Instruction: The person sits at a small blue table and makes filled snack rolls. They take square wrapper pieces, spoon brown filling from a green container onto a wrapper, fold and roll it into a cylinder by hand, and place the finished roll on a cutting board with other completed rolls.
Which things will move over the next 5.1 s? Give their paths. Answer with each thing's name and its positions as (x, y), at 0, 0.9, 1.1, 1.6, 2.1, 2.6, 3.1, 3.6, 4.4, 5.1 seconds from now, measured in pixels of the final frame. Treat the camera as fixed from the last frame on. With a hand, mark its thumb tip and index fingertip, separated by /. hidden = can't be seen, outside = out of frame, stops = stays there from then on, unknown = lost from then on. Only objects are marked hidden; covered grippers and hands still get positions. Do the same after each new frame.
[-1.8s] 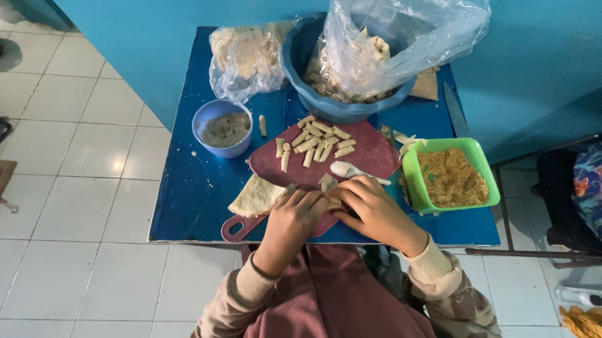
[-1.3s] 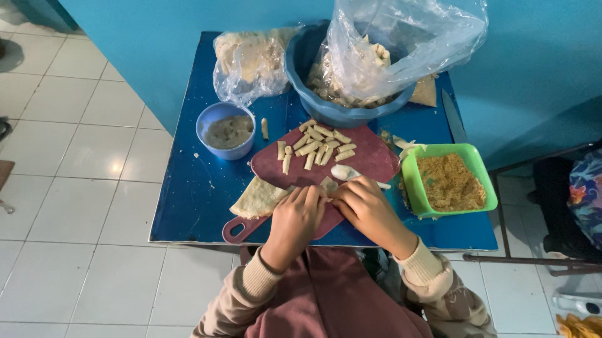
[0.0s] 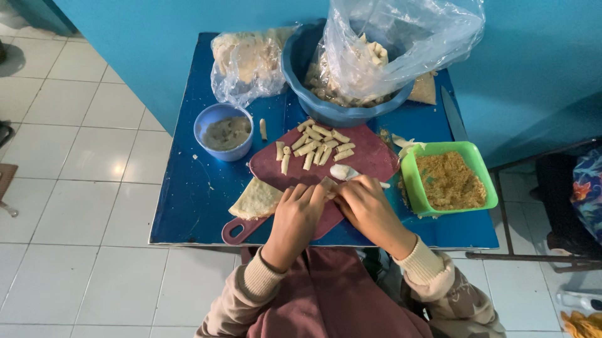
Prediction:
white plastic spoon: (348, 174) (348, 174) (348, 174) (348, 174) (348, 174) (348, 174) (348, 174) (350, 173) (334, 184) (330, 182)
pale snack roll wrapper: (329, 189) (330, 187) (330, 184) (329, 181) (323, 177) (327, 162) (326, 136) stops
pale snack roll wrapper: hidden hidden hidden hidden hidden (278, 196) (259, 191) (293, 166) (325, 199) (324, 199)
left hand: (325, 200)/(324, 193) (323, 195)/(323, 181) (319, 196)/(325, 181) (319, 191)/(323, 179) (303, 188)/(306, 161) (280, 204)/(270, 185) (239, 184)/(242, 179) (292, 173)/(292, 170) (329, 222)/(333, 205) (327, 221)/(335, 206)
right hand: (338, 202)/(336, 192) (340, 198)/(331, 184) (342, 193)/(334, 184) (338, 190)/(334, 178) (329, 184)/(324, 169) (336, 165)/(331, 149) (288, 215)/(273, 196) (358, 181)/(359, 161) (349, 195)/(341, 182) (348, 204)/(333, 181)

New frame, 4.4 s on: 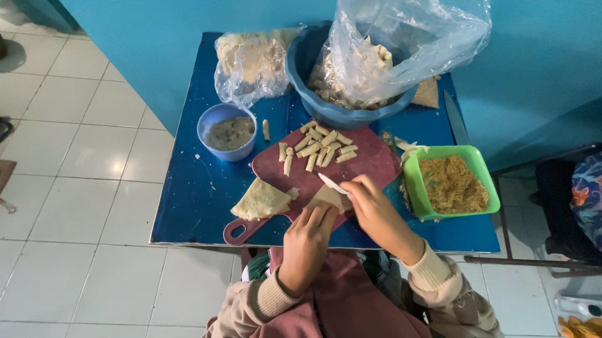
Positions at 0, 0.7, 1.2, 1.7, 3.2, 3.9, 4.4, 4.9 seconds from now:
white plastic spoon: (336, 186) (332, 183) (343, 178) (338, 183) (353, 175) stops
left hand: (330, 223)/(334, 207) (328, 223)/(336, 208) (328, 224)/(335, 209) (330, 222)/(336, 208) (319, 211)/(306, 196) (327, 212)/(307, 190) (328, 215)/(309, 193) (327, 217)/(325, 206)
right hand: (351, 197)/(343, 183) (349, 205)/(335, 182) (361, 200)/(340, 178) (353, 202)/(338, 184) (433, 190)/(430, 188) (336, 200)/(335, 194) (333, 209)/(329, 200) (349, 204)/(351, 197)

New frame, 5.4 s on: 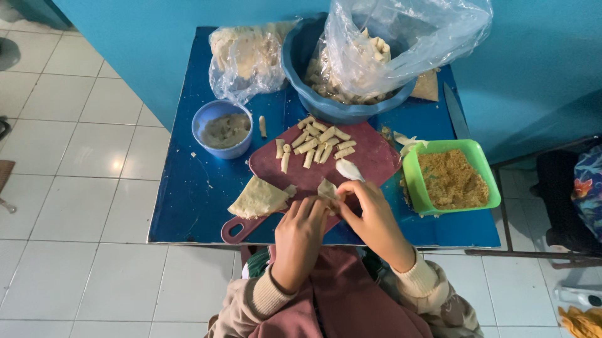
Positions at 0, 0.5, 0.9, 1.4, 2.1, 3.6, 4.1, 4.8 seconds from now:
pale snack roll wrapper: (328, 195) (328, 197) (328, 193) (328, 191) (328, 190) (322, 180) (324, 173) (371, 138)
left hand: (326, 214)/(325, 205) (326, 218)/(321, 204) (323, 204)/(318, 201) (325, 200)/(323, 197) (323, 200)/(320, 195) (294, 197)/(298, 173) (279, 205)/(269, 188) (269, 207)/(264, 199)
right hand: (339, 205)/(339, 193) (338, 210)/(331, 199) (333, 207)/(332, 198) (335, 204)/(335, 196) (336, 202)/(334, 191) (335, 195)/(327, 173) (331, 176)/(327, 168) (307, 213)/(284, 200)

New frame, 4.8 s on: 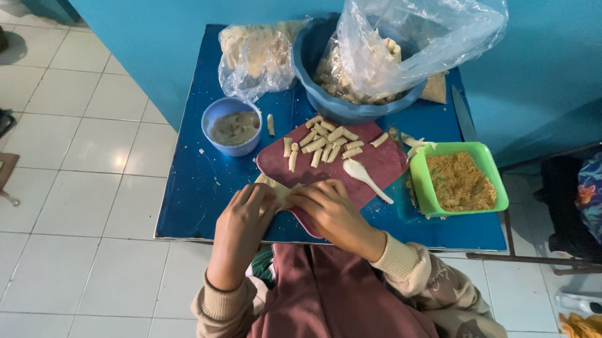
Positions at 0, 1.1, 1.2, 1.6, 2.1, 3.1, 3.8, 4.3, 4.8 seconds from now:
white plastic spoon: (363, 177) (363, 177) (363, 177) (363, 177) (363, 177) (363, 177) (361, 173) (349, 180) (352, 185)
pale snack roll wrapper: (278, 192) (283, 196) (283, 196) (281, 195) (279, 196) (259, 190) (339, 188) (341, 196) (339, 197)
left hand: (274, 206)/(269, 197) (271, 196)/(265, 194) (272, 196)/(268, 192) (269, 194)/(266, 185) (272, 197)/(273, 191) (232, 174)/(233, 169) (343, 197)/(341, 196) (337, 222)/(341, 204) (335, 221)/(340, 203)
right hand: (311, 212)/(288, 199) (306, 215)/(294, 199) (305, 216)/(291, 202) (305, 213)/(292, 198) (300, 213)/(287, 199) (297, 214)/(281, 197) (366, 187)/(369, 164) (362, 198)/(354, 184) (366, 205)/(352, 184)

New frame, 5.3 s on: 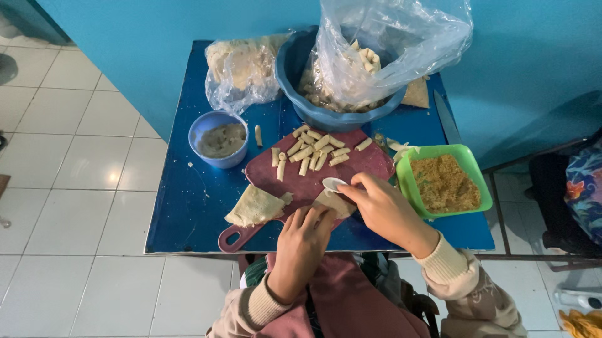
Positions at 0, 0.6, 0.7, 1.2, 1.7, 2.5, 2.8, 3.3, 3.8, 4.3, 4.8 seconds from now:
pale snack roll wrapper: (335, 204) (332, 204) (335, 204) (335, 204) (334, 205) (330, 206) (330, 206) (330, 206) (322, 207) (329, 208) (329, 206)
left hand: (328, 228)/(333, 211) (329, 228)/(334, 211) (330, 228)/(335, 212) (331, 227)/(334, 210) (329, 228)/(330, 212) (317, 227)/(321, 212) (308, 218)/(299, 214) (312, 215)/(304, 207) (322, 221)/(304, 199) (318, 215)/(310, 203) (325, 219)/(325, 212)
right hand: (358, 200)/(341, 189) (354, 203)/(339, 187) (357, 199)/(342, 184) (356, 202)/(340, 189) (370, 203)/(366, 192) (427, 195)/(427, 193) (435, 183)/(435, 185) (343, 198)/(347, 197) (331, 216)/(326, 205) (347, 202)/(347, 195) (341, 210)/(344, 199)

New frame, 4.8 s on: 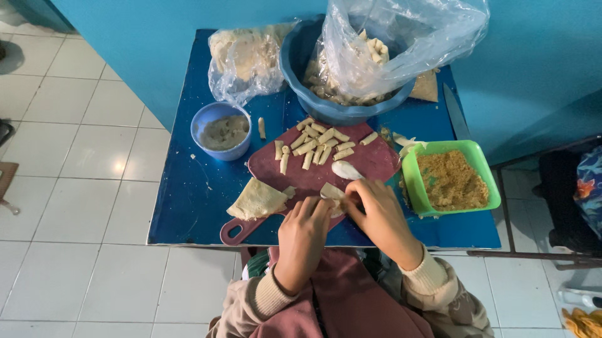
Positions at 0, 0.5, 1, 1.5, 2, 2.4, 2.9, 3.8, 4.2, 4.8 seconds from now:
pale snack roll wrapper: (333, 200) (330, 198) (329, 196) (331, 194) (328, 194) (328, 190) (322, 187) (329, 123) stops
pale snack roll wrapper: hidden hidden hidden hidden hidden hidden hidden (276, 196) (276, 198) (284, 158)
left hand: (328, 212)/(329, 205) (330, 210)/(325, 202) (325, 209)/(319, 204) (327, 196)/(324, 192) (326, 205)/(321, 201) (320, 206)/(324, 194) (312, 200)/(315, 172) (273, 205)/(272, 197) (262, 197)/(264, 194) (282, 180)/(281, 166)
right hand: (345, 204)/(348, 193) (341, 211)/(336, 201) (340, 215)/(334, 201) (336, 199)/(337, 191) (338, 207)/(334, 190) (338, 202)/(335, 190) (337, 200)/(327, 174) (304, 207)/(301, 195) (291, 212)/(290, 200) (336, 184)/(330, 169)

